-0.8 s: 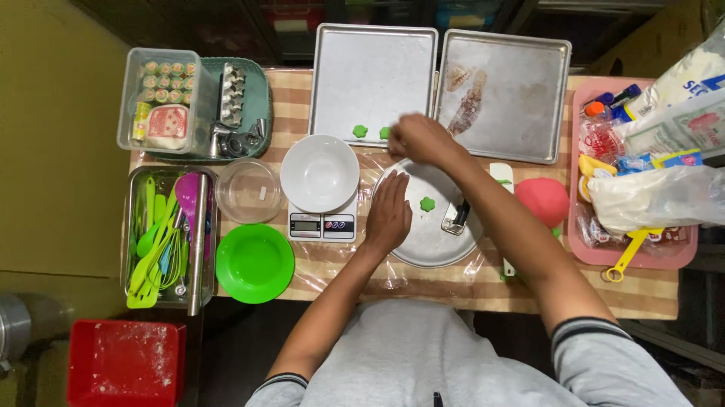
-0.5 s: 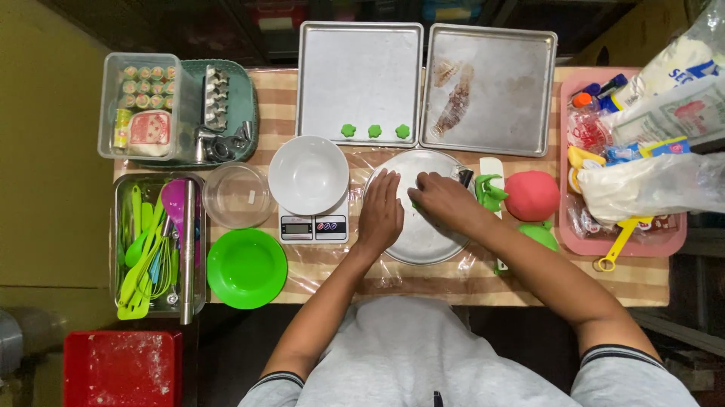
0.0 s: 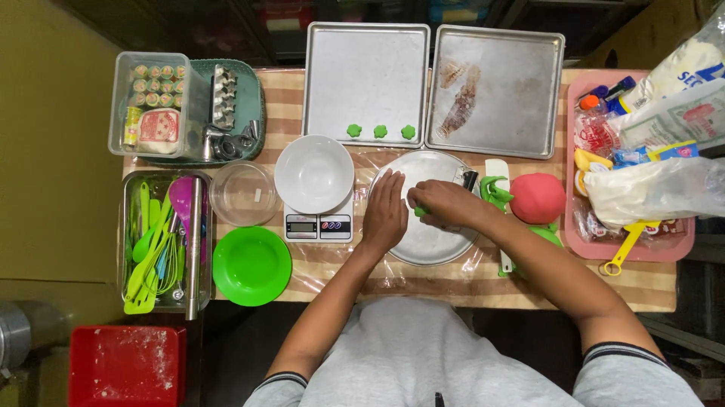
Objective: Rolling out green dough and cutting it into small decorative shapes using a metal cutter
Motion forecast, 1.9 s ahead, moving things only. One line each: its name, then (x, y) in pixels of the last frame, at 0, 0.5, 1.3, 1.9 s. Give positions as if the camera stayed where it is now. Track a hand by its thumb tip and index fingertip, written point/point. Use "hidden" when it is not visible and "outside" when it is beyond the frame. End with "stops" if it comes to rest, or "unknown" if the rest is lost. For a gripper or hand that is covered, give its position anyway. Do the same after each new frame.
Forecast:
green flower-shaped dough piece: (420, 210) (339, 121) (335, 128) (335, 128)
right hand: (425, 223)/(420, 206) (341, 129)/(341, 117) (341, 118)/(342, 118) (358, 138)/(359, 125)

